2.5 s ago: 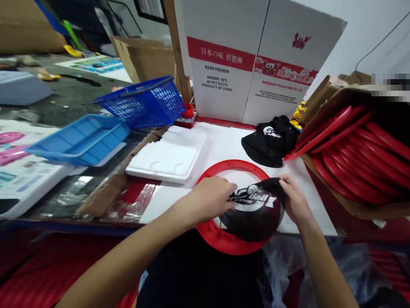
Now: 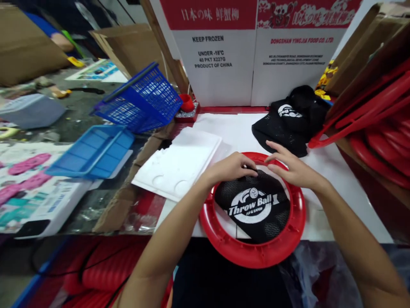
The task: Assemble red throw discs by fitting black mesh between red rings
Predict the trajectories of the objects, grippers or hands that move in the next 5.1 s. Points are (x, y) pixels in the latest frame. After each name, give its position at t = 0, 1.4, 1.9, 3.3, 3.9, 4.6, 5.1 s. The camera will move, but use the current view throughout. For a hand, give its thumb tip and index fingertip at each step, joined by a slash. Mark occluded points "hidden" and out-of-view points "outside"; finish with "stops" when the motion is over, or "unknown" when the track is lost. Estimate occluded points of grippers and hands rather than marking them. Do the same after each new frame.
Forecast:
red plastic ring: (252, 210) (252, 210) (252, 210) (258, 212) (260, 209) (259, 208) (261, 200)
black mesh with white logo: (252, 205) (256, 208) (253, 211) (256, 199) (256, 196) (256, 195) (259, 190)
left hand: (258, 173)/(257, 175) (262, 189)/(258, 182) (253, 180)/(255, 177) (257, 163)/(264, 164) (259, 160)/(264, 161) (259, 161)/(264, 162) (258, 217)/(262, 206)
right hand: (266, 166)/(262, 164) (272, 184)/(269, 181) (267, 189)/(257, 175) (267, 159)/(267, 163) (267, 156)/(267, 160) (267, 157)/(267, 160) (293, 136)/(289, 136)

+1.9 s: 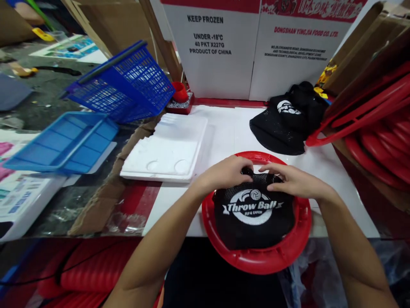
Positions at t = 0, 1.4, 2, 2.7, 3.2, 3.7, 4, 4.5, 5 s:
red plastic ring: (256, 212) (258, 211) (259, 208) (257, 207) (260, 199) (258, 197) (258, 192) stops
black mesh with white logo: (253, 210) (254, 198) (254, 194) (254, 193) (258, 188) (259, 189) (256, 183) (255, 190) (255, 188)
left hand: (253, 178)/(254, 175) (257, 160)/(263, 162) (258, 157)/(263, 159) (258, 159)/(263, 159) (257, 216)/(261, 204) (258, 220)/(261, 215) (262, 207)/(264, 208) (258, 231)/(261, 231) (252, 230)/(260, 235)
right hand: (268, 188)/(257, 173) (267, 157)/(267, 161) (267, 154)/(267, 158) (266, 154)/(266, 158) (296, 134)/(291, 134) (267, 228)/(260, 224) (265, 212)/(261, 207) (273, 228)/(262, 230) (272, 233)/(261, 237)

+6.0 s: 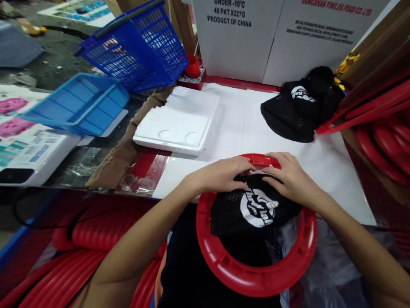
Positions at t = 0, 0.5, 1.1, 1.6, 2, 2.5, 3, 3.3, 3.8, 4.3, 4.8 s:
red plastic ring: (256, 224) (252, 223) (251, 223) (250, 212) (267, 177) (268, 185) (263, 226) (262, 224) stops
black mesh with white logo: (256, 208) (252, 201) (252, 201) (250, 193) (261, 171) (260, 183) (266, 218) stops
left hand: (249, 185)/(258, 176) (256, 163)/(255, 165) (255, 161)/(253, 164) (244, 159)/(246, 159) (246, 184)/(245, 181) (270, 152)/(269, 150) (274, 171)/(269, 169) (266, 163)/(268, 167) (263, 166)/(262, 166) (274, 165)/(271, 165) (271, 164)/(270, 166)
right hand: (268, 179)/(261, 175) (263, 161)/(264, 164) (261, 159)/(262, 163) (258, 152)/(258, 154) (291, 182)/(293, 179) (270, 166)/(263, 164) (275, 166)/(272, 171) (273, 166)/(271, 170) (281, 165)/(279, 169) (282, 162)/(276, 168) (284, 165)/(274, 168)

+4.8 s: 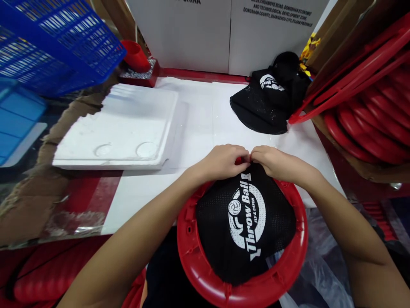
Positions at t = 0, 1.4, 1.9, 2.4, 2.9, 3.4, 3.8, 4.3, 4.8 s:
red plastic ring: (242, 229) (248, 235) (233, 243) (237, 241) (240, 245) (239, 245) (238, 245) (239, 247) (239, 251)
black mesh with white logo: (246, 221) (248, 225) (233, 230) (235, 229) (237, 233) (236, 232) (237, 232) (237, 234) (239, 239)
left hand: (247, 164)/(247, 166) (209, 192)/(212, 193) (199, 181)/(202, 184) (195, 185)/(198, 183) (194, 189)/(201, 185) (205, 180)/(209, 183) (203, 181)/(208, 177) (202, 185)/(209, 186) (206, 188)/(213, 187)
right hand: (261, 162)/(251, 167) (245, 170)/(243, 170) (245, 168)/(244, 172) (245, 168)/(238, 173) (231, 173)/(234, 176) (228, 170)/(231, 175) (229, 170)/(229, 174) (217, 175)/(218, 180) (217, 179)/(218, 182)

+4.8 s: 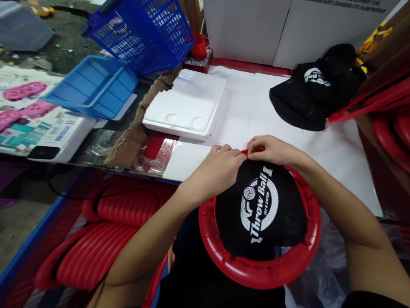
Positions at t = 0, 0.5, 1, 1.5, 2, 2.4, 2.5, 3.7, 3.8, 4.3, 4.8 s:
red plastic ring: (259, 218) (266, 197) (266, 186) (261, 202) (258, 204) (258, 206) (257, 206) (256, 211) (256, 211) (254, 210) (261, 188)
black mesh with white logo: (260, 209) (263, 188) (265, 180) (258, 194) (255, 193) (255, 198) (254, 198) (251, 200) (251, 200) (250, 199) (259, 182)
left hand: (240, 162)/(243, 163) (234, 163)/(230, 162) (255, 160)/(257, 146) (243, 149)/(245, 151) (238, 146)/(244, 149) (255, 161)/(257, 157) (255, 162)/(257, 158) (252, 150)/(256, 151) (257, 149)/(260, 151) (256, 148)/(256, 152) (233, 152)/(239, 147)
right hand: (249, 156)/(249, 159) (278, 166)/(273, 160) (284, 160)/(278, 157) (283, 155)/(284, 156) (282, 150)/(282, 156) (277, 152)/(277, 156) (277, 152)/(278, 157) (278, 156)/(276, 161) (276, 155)/(275, 160) (272, 153)/(272, 157) (286, 179)/(285, 169)

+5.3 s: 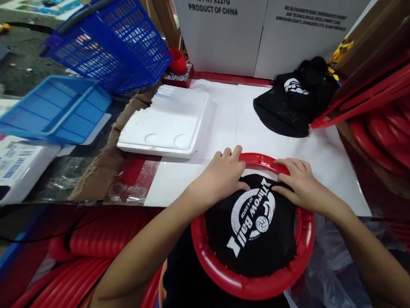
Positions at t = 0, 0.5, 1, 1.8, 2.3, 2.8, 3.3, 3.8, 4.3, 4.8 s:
red plastic ring: (252, 225) (258, 230) (258, 227) (260, 241) (260, 241) (260, 242) (259, 241) (261, 243) (265, 210) (262, 216)
black mesh with white logo: (251, 221) (258, 226) (259, 221) (260, 235) (259, 233) (260, 233) (258, 230) (260, 234) (265, 203) (263, 212)
left hand: (247, 183)/(240, 172) (243, 177)/(239, 177) (243, 165)/(242, 165) (250, 187)/(245, 183) (245, 173)/(249, 177) (245, 174)/(248, 179) (251, 171)/(251, 175) (255, 175)/(259, 178) (230, 169)/(231, 171) (259, 172)/(254, 168)
right hand: (274, 185)/(276, 184) (286, 180)/(287, 181) (287, 171)/(287, 175) (273, 185)/(273, 185) (276, 173)/(272, 179) (266, 172)/(265, 175) (265, 172)/(265, 176) (264, 173)/(264, 178) (285, 184)/(279, 173) (280, 175)/(281, 174)

